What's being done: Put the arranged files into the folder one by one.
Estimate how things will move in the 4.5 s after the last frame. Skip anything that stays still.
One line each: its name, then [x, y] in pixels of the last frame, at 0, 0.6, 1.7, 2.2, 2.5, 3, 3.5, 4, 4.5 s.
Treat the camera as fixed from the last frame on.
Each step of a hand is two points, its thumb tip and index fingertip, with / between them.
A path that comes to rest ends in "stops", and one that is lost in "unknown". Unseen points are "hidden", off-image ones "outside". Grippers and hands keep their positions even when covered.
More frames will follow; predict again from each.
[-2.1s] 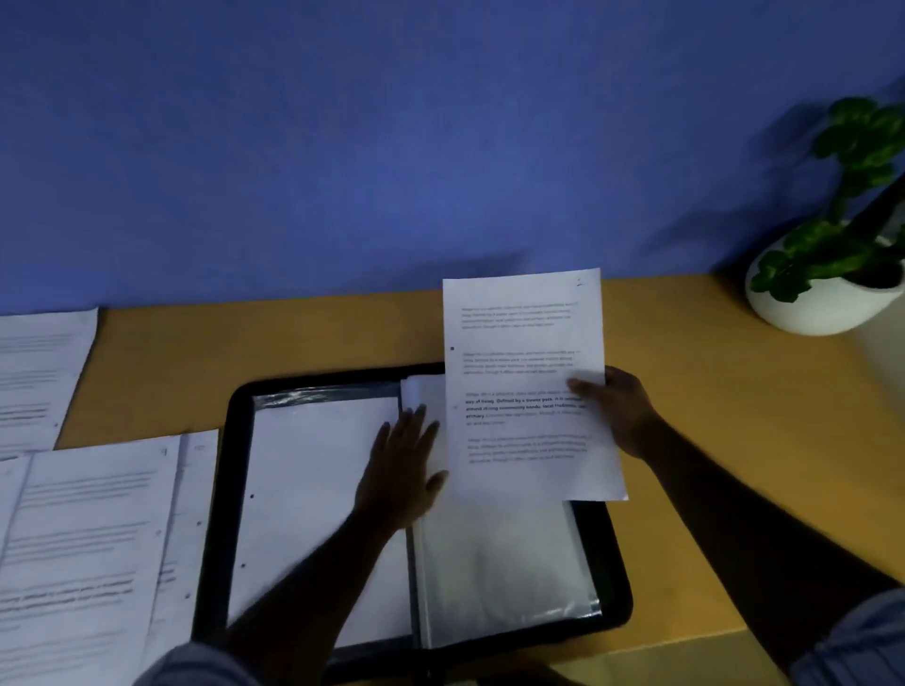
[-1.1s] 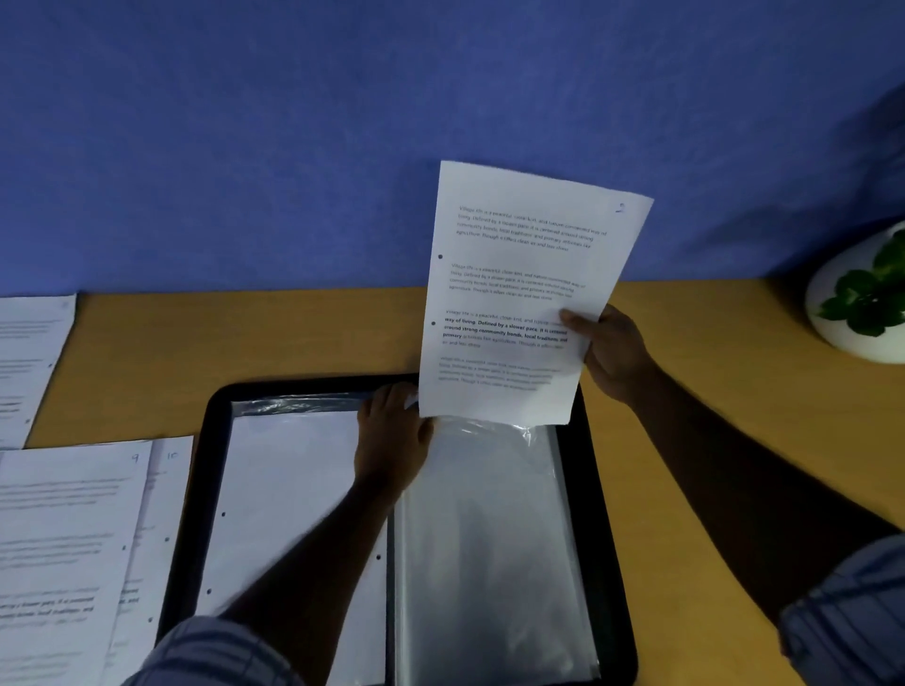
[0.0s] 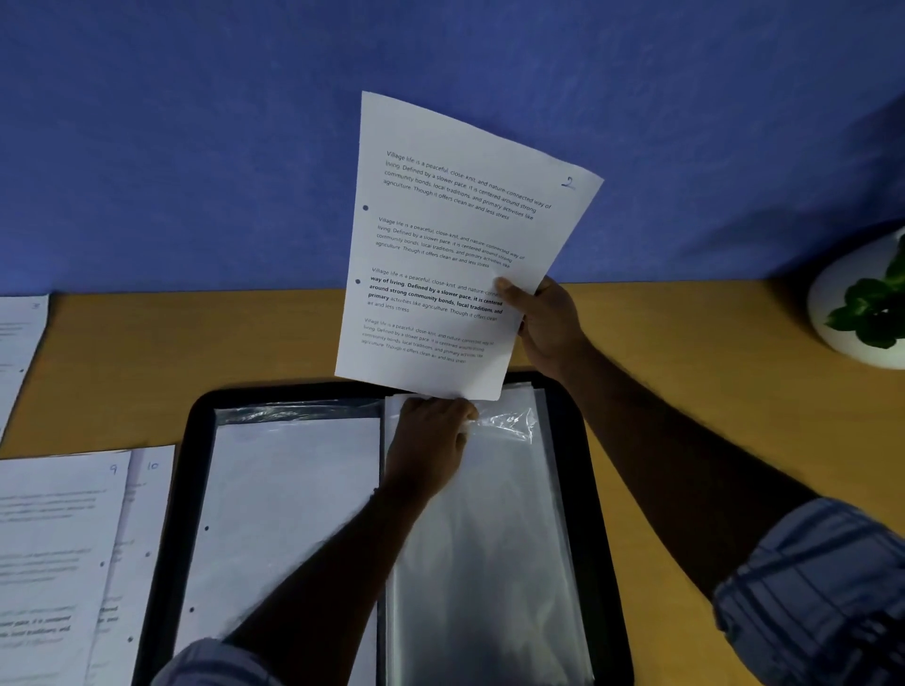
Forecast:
printed sheet numbered 2: [450, 257] [442, 302] [471, 315] [467, 311] [462, 318] [462, 329] [462, 372] [463, 420] [465, 455]
left hand: [459, 438]/[470, 424] [465, 439]/[472, 430] [430, 419]/[422, 398] [400, 397]/[414, 381] [406, 393]/[417, 376] [373, 342]/[365, 327] [392, 358]/[384, 343] [395, 358]/[384, 323] [396, 340]/[397, 336]
right hand: [497, 285]/[493, 270] [494, 316]/[494, 303] [507, 363]/[504, 336] [501, 361]/[497, 333] [497, 370]/[489, 342] [499, 334]/[498, 323] [505, 336]/[505, 330] [510, 350]/[511, 338] [512, 354]/[515, 341]

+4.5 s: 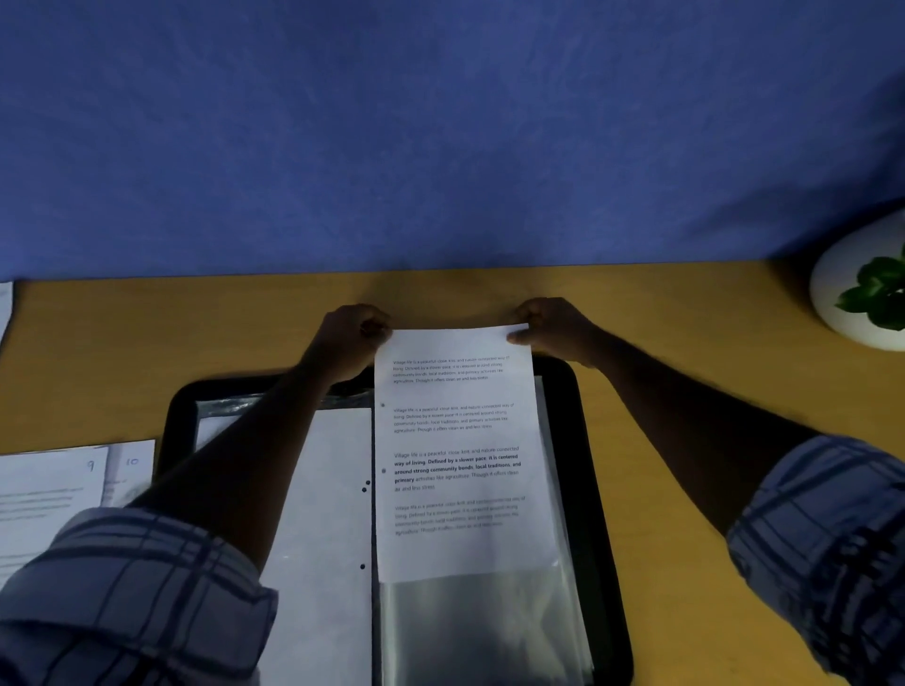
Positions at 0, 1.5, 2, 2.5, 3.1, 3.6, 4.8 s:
printed sheet numbered 2: [461, 446] [475, 553] [475, 553] [482, 561] [448, 619] [429, 604] [328, 596]
clear plastic sleeve: [475, 526] [473, 532] [470, 529] [480, 537] [454, 590] [432, 585] [331, 585]
left hand: [387, 326]/[389, 322] [404, 444]/[392, 401] [450, 554]/[413, 506] [462, 645]/[426, 542] [446, 590]/[443, 570] [410, 555]/[410, 558] [295, 548]/[299, 539]
right hand: [509, 340]/[511, 327] [536, 398]/[528, 372] [510, 484]/[550, 474] [539, 514]/[558, 502] [502, 546]/[507, 559] [436, 593]/[479, 530] [340, 621]/[422, 518]

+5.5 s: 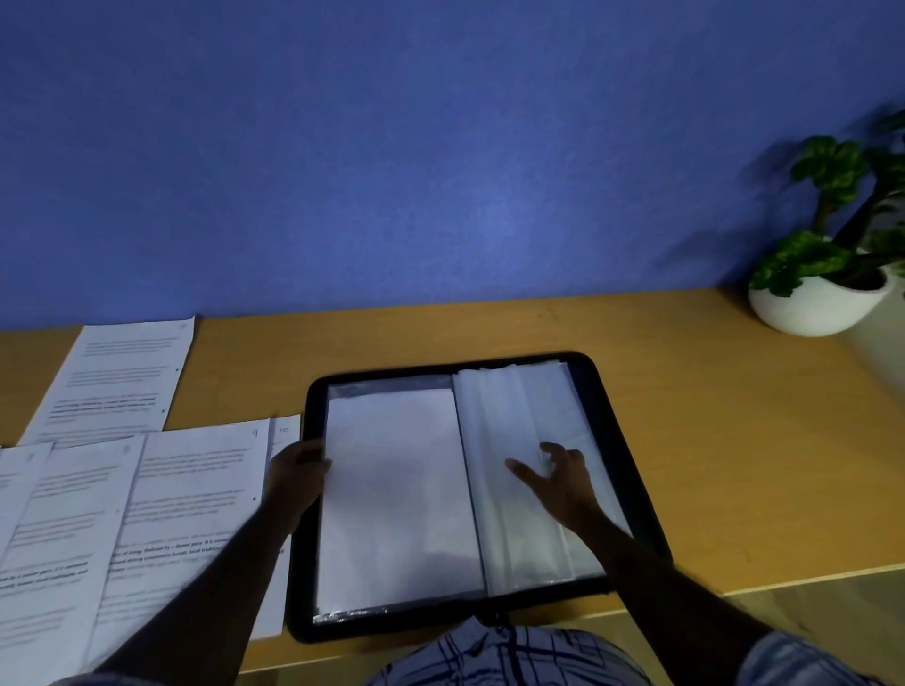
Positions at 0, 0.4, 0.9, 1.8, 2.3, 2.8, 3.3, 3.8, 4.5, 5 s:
printed sheet numbered 3: [116, 383] [116, 383] [116, 383] [116, 383] [116, 383] [116, 383] [116, 383] [120, 378] [214, 332] [373, 395]
left hand: [327, 466]/[327, 447] [324, 473]/[324, 465] [354, 483]/[347, 468] [375, 508]/[366, 479] [357, 492]/[351, 465] [170, 449]/[167, 437] [136, 441]/[127, 409] [135, 444]/[123, 412] [175, 389]/[160, 358] [296, 408]/[302, 402]
right hand: [504, 461]/[540, 448] [511, 490]/[548, 454] [528, 472]/[566, 457] [582, 465]/[595, 457] [493, 460]/[504, 432] [280, 429]/[301, 409] [169, 393]/[202, 377] [156, 378]/[157, 378] [258, 326]/[254, 327] [426, 398]/[423, 396]

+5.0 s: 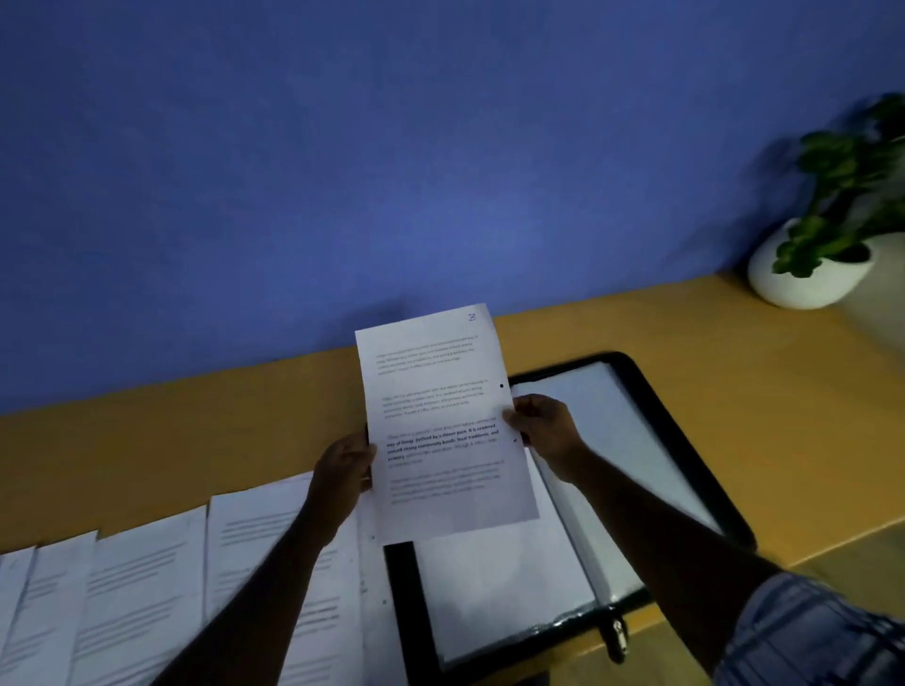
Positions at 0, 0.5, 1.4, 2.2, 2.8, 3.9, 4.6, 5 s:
printed sheet numbered 3: [443, 423] [525, 431] [610, 342] [547, 270] [526, 301] [547, 317] [542, 303] [533, 287]
clear plastic sleeve: [622, 446] [622, 446] [622, 446] [610, 469] [612, 465] [610, 468] [608, 465] [612, 458]
left hand: [374, 449]/[376, 441] [464, 452]/[470, 442] [527, 415]/[515, 403] [546, 414]/[545, 407] [553, 404]/[553, 392] [508, 377]/[504, 371] [553, 404]/[543, 395] [575, 384]/[572, 372]
right hand: [506, 418]/[505, 417] [584, 419]/[585, 422] [648, 336]/[631, 336] [585, 293]/[581, 283] [565, 311]/[560, 302] [584, 315]/[569, 309] [575, 311]/[564, 301] [567, 309]/[559, 297]

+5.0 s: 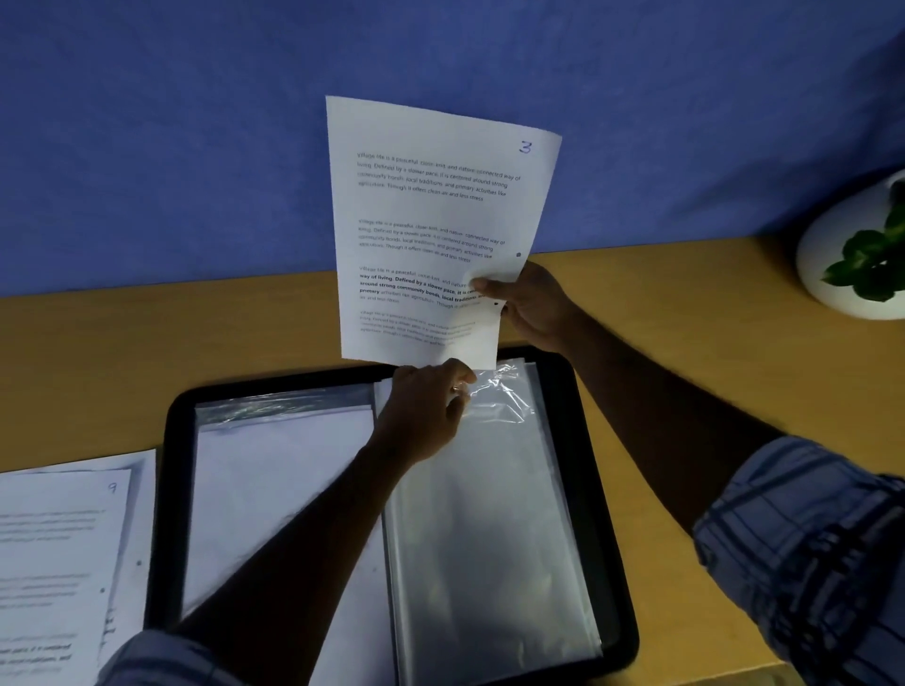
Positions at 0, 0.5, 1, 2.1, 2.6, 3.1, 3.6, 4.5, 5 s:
printed sheet numbered 3: [431, 240] [458, 239] [457, 232] [476, 291] [478, 297] [460, 304] [458, 317] [456, 314] [443, 320]
left hand: [464, 396]/[465, 377] [466, 396]/[467, 373] [466, 399]/[464, 377] [385, 377]/[399, 353] [388, 379]/[398, 352] [388, 353]/[369, 325] [385, 342]/[356, 315] [503, 480]/[480, 424] [520, 473]/[490, 416]
right hand: [471, 288]/[466, 264] [492, 289]/[490, 266] [491, 285]/[491, 263] [510, 317]/[503, 285] [505, 341]/[499, 314] [496, 340]/[488, 318] [509, 333]/[504, 312] [508, 327]/[501, 304] [489, 317]/[483, 301]

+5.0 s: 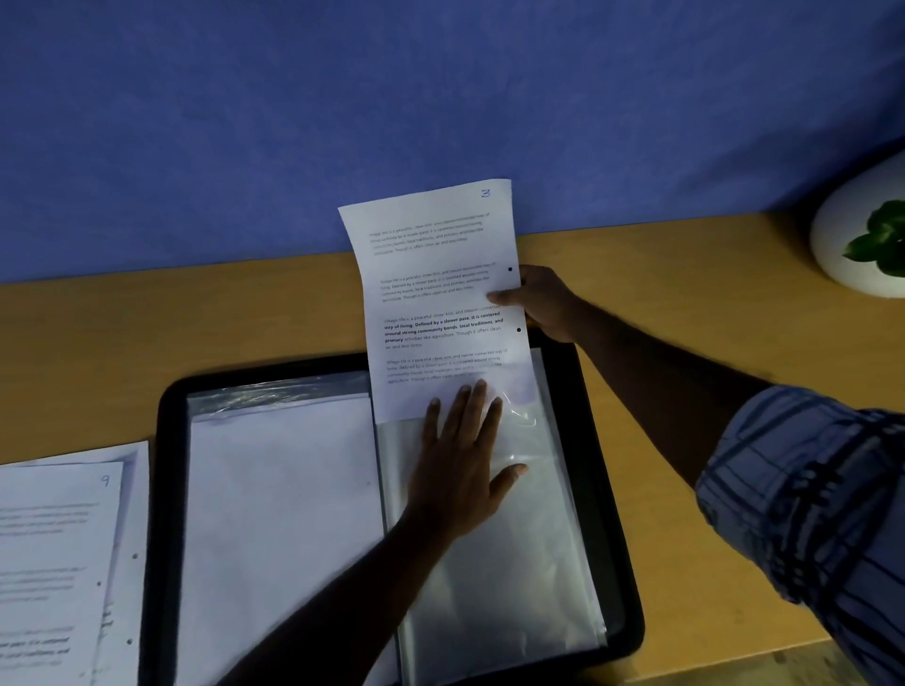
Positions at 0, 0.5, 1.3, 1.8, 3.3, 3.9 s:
printed sheet numbered 3: [441, 304] [438, 308] [436, 301] [449, 326] [464, 423] [475, 484]
left hand: [522, 461]/[491, 403] [544, 460]/[512, 400] [582, 495]/[553, 427] [584, 482]/[549, 405] [382, 312]/[386, 305] [399, 363]/[397, 363]
right hand: [489, 300]/[483, 284] [485, 304]/[477, 287] [481, 287]/[478, 274] [496, 320]/[484, 298] [503, 314]/[506, 307] [521, 353]/[513, 348]

